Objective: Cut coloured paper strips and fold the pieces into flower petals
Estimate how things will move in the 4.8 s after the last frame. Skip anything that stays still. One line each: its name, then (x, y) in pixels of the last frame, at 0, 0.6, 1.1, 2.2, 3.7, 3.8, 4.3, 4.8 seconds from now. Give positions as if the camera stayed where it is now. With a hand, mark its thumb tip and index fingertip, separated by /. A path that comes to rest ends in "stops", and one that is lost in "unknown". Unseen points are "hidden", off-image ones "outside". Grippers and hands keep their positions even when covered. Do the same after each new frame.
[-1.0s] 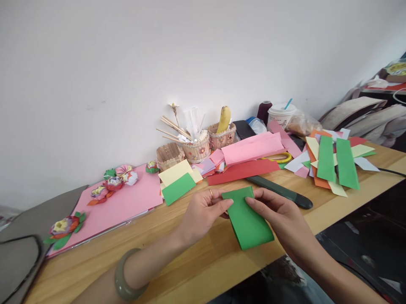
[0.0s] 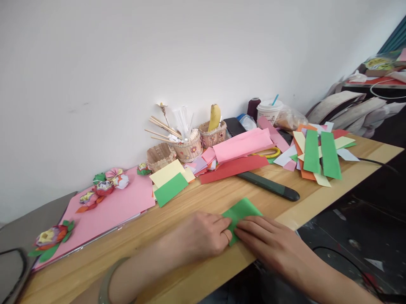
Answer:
green paper strip: (241, 215) (235, 223) (238, 220) (228, 210) (229, 217) (226, 213) stops
dark green craft knife: (269, 186) (269, 186) (269, 186) (268, 202) (278, 244) (278, 245) (270, 233) (252, 203)
right hand: (247, 243)/(235, 237) (246, 251)/(236, 208) (257, 234)/(246, 198) (298, 218)/(272, 197) (325, 266)/(272, 240) (326, 269)/(271, 240) (315, 254)/(265, 230) (290, 216)/(253, 201)

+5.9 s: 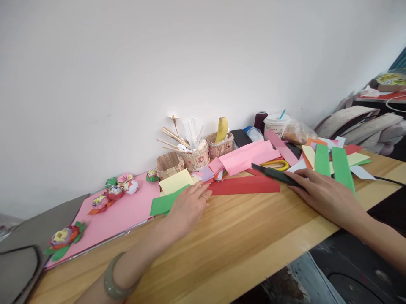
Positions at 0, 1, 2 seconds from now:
dark green craft knife: (279, 176) (290, 183) (290, 183)
wide red paper strip: (244, 186) (258, 216) (247, 210)
left hand: (205, 202)/(210, 192) (206, 247)/(222, 249) (220, 245)/(225, 246)
right hand: (295, 182)/(287, 173) (238, 236)/(242, 236) (222, 235)/(218, 231)

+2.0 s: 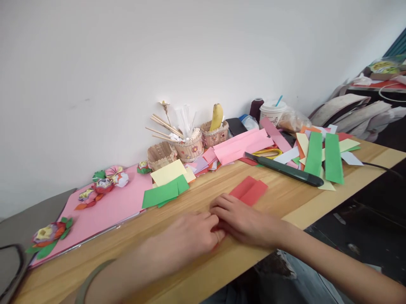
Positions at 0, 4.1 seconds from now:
dark green craft knife: (285, 170) (272, 241)
wide red paper strip: (241, 198) (230, 219)
left hand: (215, 233)/(219, 233) (237, 234)/(232, 201)
right hand: (217, 223)/(212, 220) (315, 269)/(269, 231)

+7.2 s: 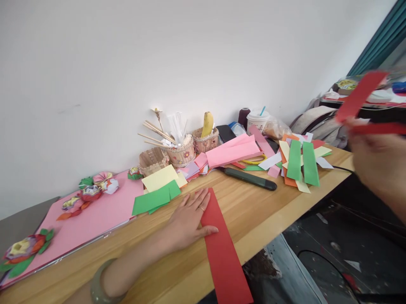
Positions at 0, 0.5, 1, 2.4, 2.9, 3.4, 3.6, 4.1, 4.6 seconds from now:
wide red paper strip: (220, 247) (221, 247) (216, 238) (220, 219) (220, 219) (221, 229) (221, 227) (210, 217) (210, 220)
narrow red paper offcut: (362, 95) (299, 158) stops
right hand: (343, 137)/(330, 138) (288, 223)/(260, 206) (232, 265)/(219, 269) (216, 201)/(219, 210) (217, 202)/(221, 211) (211, 210)/(220, 219) (211, 210)/(221, 216) (214, 221)/(207, 202) (223, 283)/(210, 223)

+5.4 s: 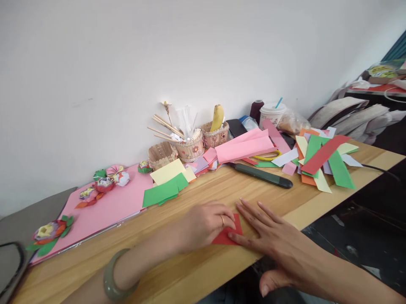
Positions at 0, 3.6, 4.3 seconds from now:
dark green craft knife: (261, 175) hidden (276, 245)

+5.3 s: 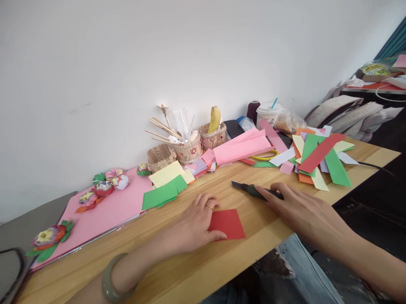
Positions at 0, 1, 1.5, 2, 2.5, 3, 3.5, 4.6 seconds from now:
dark green craft knife: (257, 192) (257, 181) stops
wide red paper strip: (225, 225) (154, 170) (157, 181) stops
pink paper strip: (242, 149) (237, 150) (243, 212) (247, 216) (243, 214) (241, 211) (240, 211) (244, 213)
left hand: (229, 237)/(220, 207) (171, 174)/(172, 168) (216, 248)/(222, 228) (185, 251)/(206, 230) (189, 253)/(208, 244) (197, 256)/(209, 236) (193, 256)/(209, 242) (193, 259)/(209, 244)
right hand: (287, 201)/(259, 188) (241, 156)/(240, 160) (237, 232)/(235, 235) (221, 226)/(227, 235) (230, 221)/(224, 231) (229, 220)/(223, 233) stops

